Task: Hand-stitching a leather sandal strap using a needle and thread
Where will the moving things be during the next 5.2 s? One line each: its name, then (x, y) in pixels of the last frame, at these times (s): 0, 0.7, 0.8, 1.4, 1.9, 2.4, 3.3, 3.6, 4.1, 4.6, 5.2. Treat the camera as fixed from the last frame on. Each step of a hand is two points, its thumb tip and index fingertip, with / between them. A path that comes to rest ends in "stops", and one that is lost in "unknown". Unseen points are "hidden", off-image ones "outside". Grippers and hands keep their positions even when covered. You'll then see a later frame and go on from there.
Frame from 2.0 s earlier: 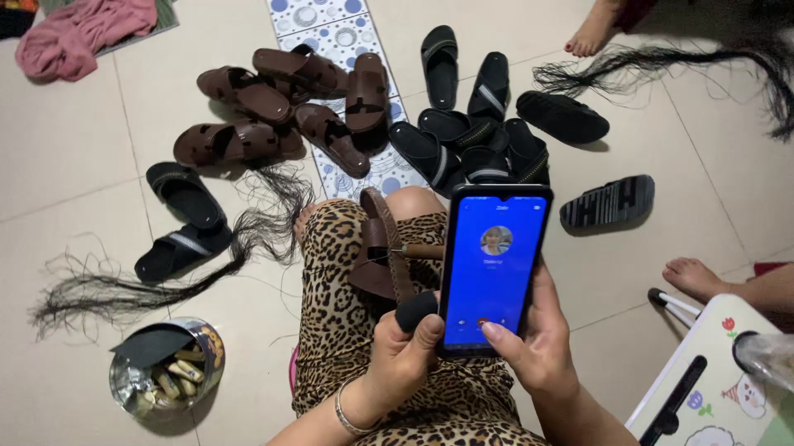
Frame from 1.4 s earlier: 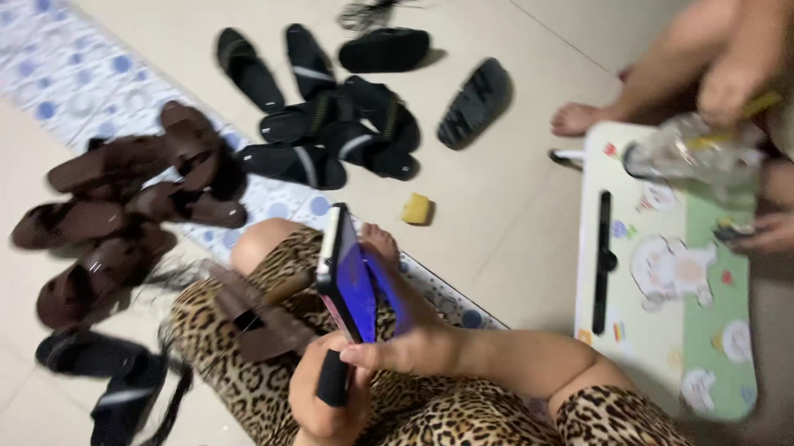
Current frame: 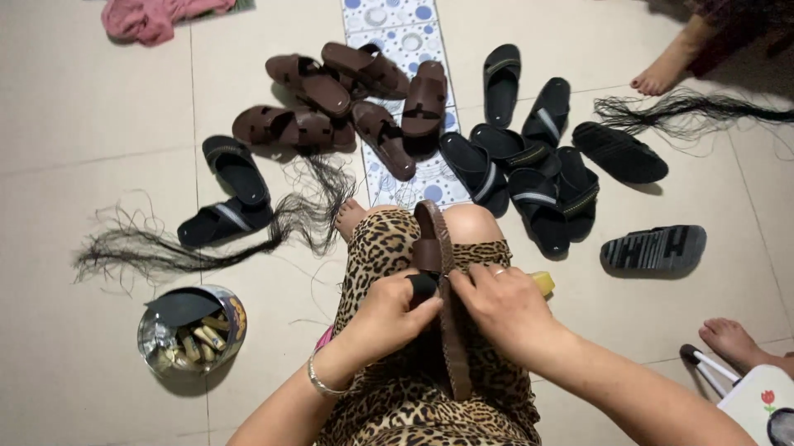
wooden-handled stitching awl: hidden (460, 273) (460, 273) (491, 283) (475, 299) (462, 295) hidden hidden (520, 251) (527, 274) (473, 281)
strand of dark stitching thread: hidden (437, 280) (436, 279) (461, 271) (399, 276) (397, 276) (394, 263) (393, 259) (486, 223) (315, 292) hidden
left hand: (442, 298)/(427, 319) (422, 285)/(420, 267) (431, 289)/(426, 252) (416, 286)/(408, 261) (365, 273)/(362, 257) (361, 271)/(359, 255) (364, 327)/(344, 334) (284, 220)/(316, 225) (357, 248)/(366, 246) (242, 299)/(223, 306) (445, 310)/(433, 241)
right hand: (470, 287)/(461, 280) (456, 284)/(461, 279) (457, 285)/(455, 271) (486, 289)/(476, 293) (463, 309)/(466, 288) (453, 295)/(460, 293) unknown

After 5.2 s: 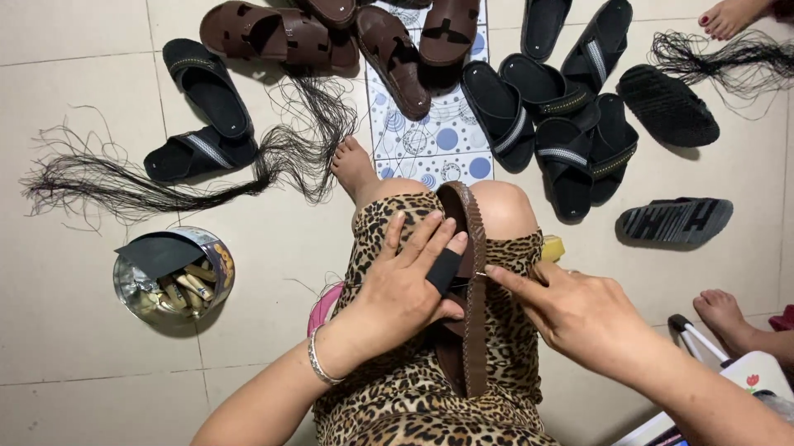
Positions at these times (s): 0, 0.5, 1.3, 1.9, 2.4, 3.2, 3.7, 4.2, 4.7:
brown leather sandal: (464, 289) (467, 290) (491, 298) (481, 301) (494, 308) (470, 292) stops
wooden-handled stitching awl: (499, 276) (497, 262) (504, 269) (509, 274) hidden hidden (622, 268) hidden hidden
strand of dark stitching thread: hidden hidden hidden (463, 285) hidden hidden hidden hidden (336, 230)
left hand: (466, 313)/(462, 236) (482, 310)/(472, 236) (499, 331)/(489, 322) (467, 290)/(452, 277) (481, 296)/(485, 258) (449, 290)/(408, 288) (419, 304)/(418, 318) (423, 264)/(457, 280) (279, 213)/(299, 241)
right hand: (527, 308)/(491, 268) (516, 287)/(512, 270) (521, 299)/(531, 290) (514, 290)/(518, 285) (581, 321)/(530, 285) (535, 323)/(513, 324) (631, 251)/(616, 257) (510, 311)/(512, 270) (526, 248)/(507, 292)

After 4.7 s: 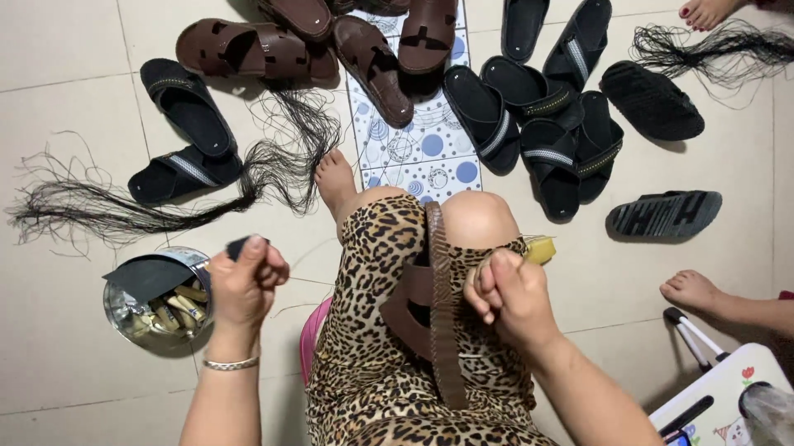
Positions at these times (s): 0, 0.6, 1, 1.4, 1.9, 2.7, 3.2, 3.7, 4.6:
brown leather sandal: (429, 305) (444, 307) (456, 304) (453, 306) (459, 305) (451, 303) stops
wooden-handled stitching awl: hidden (510, 299) hidden hidden hidden hidden hidden (584, 295) (606, 263)
strand of dark stitching thread: (316, 254) hidden hidden hidden hidden (428, 310) (594, 272) (582, 265) (561, 253)
left hand: (260, 238)/(282, 264) (444, 343)/(426, 253) (467, 330)/(456, 254) (445, 370)/(442, 358) (455, 318)/(455, 282) (404, 311)/(403, 285) (317, 283)/(323, 266) (417, 351)/(378, 363) (302, 302)/(294, 276)
right hand: (507, 264)/(491, 308) (519, 328)/(481, 292) (508, 319)/(480, 288) (496, 310)/(494, 291) (509, 303)/(499, 294) (515, 312)/(496, 279) (697, 258)/(689, 242) (566, 281)/(577, 247) (597, 248)/(610, 212)

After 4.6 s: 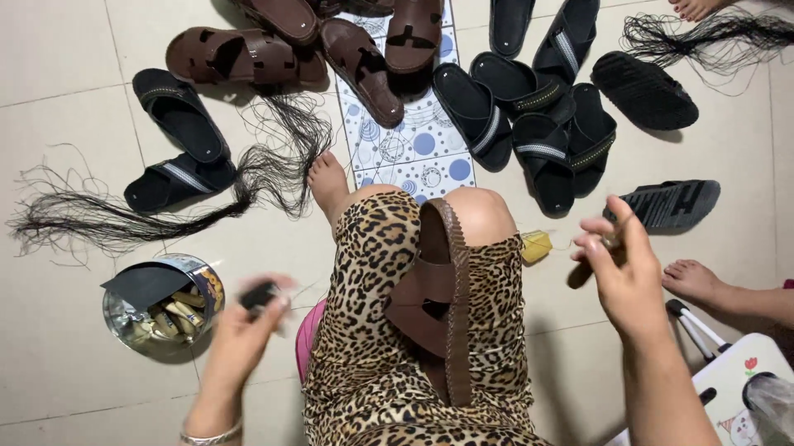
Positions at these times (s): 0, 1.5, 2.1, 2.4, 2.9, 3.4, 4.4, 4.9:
wooden-handled stitching awl: (593, 258) hidden hidden (590, 303) (510, 311) hidden hidden (496, 296)
strand of dark stitching thread: (546, 249) hidden hidden (536, 299) (556, 304) (577, 310) hidden hidden
left hand: (291, 307)/(282, 281) (434, 365)/(445, 357) (444, 305)/(432, 255) (419, 308)/(406, 261) (367, 309)/(367, 277) (368, 368)/(392, 369) (379, 261)/(347, 204) (457, 306)/(453, 246)
right hand: (583, 243)/(595, 206) (473, 297)/(476, 284) (481, 289)/(470, 274) (606, 318)/(586, 276) (504, 320)/(489, 294) unknown

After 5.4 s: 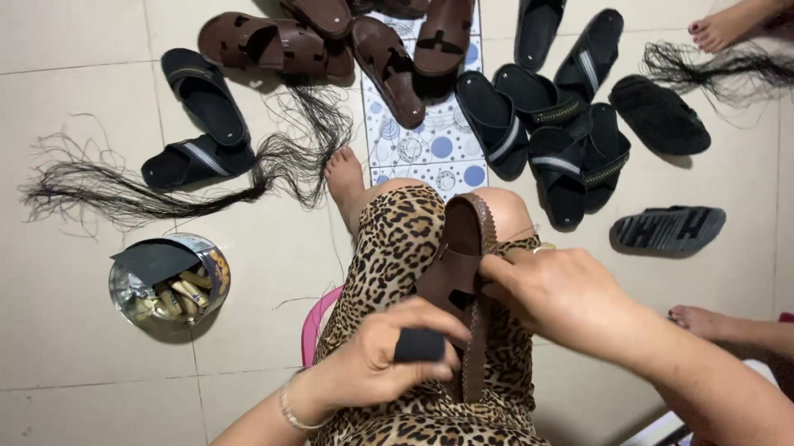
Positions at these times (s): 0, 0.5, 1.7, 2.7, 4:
strand of dark stitching thread: hidden hidden (333, 237) (393, 282) (498, 305)
left hand: (451, 354)/(448, 344) (457, 301)/(452, 281) (273, 250)/(248, 227) (339, 264)/(335, 262) (440, 315)/(410, 278)
right hand: (498, 292)/(502, 279) (494, 280)/(505, 274) (529, 300)/(536, 266) (511, 342)/(518, 348) (508, 309)/(498, 306)

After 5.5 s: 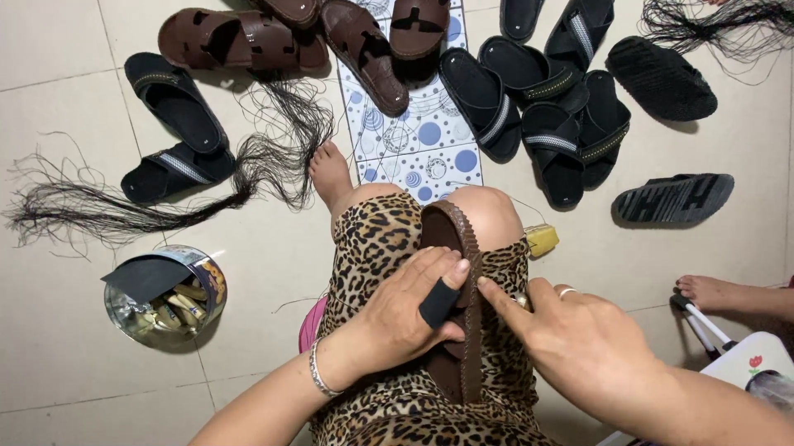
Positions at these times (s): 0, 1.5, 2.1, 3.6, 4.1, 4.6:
brown leather sandal: (455, 302) (447, 297) (441, 293) (430, 267) (451, 305) (444, 297)
wooden-handled stitching awl: (519, 301) (538, 289) (532, 287) (498, 276) (559, 308) (499, 282)
left hand: (468, 339)/(462, 266) (452, 262)/(434, 273) (443, 258)/(430, 268) unknown
right hand: (541, 324)/(489, 282) (458, 332)/(464, 312) (451, 336)/(458, 315) (445, 324)/(457, 310) (489, 338)/(491, 327) (494, 303)/(496, 281)

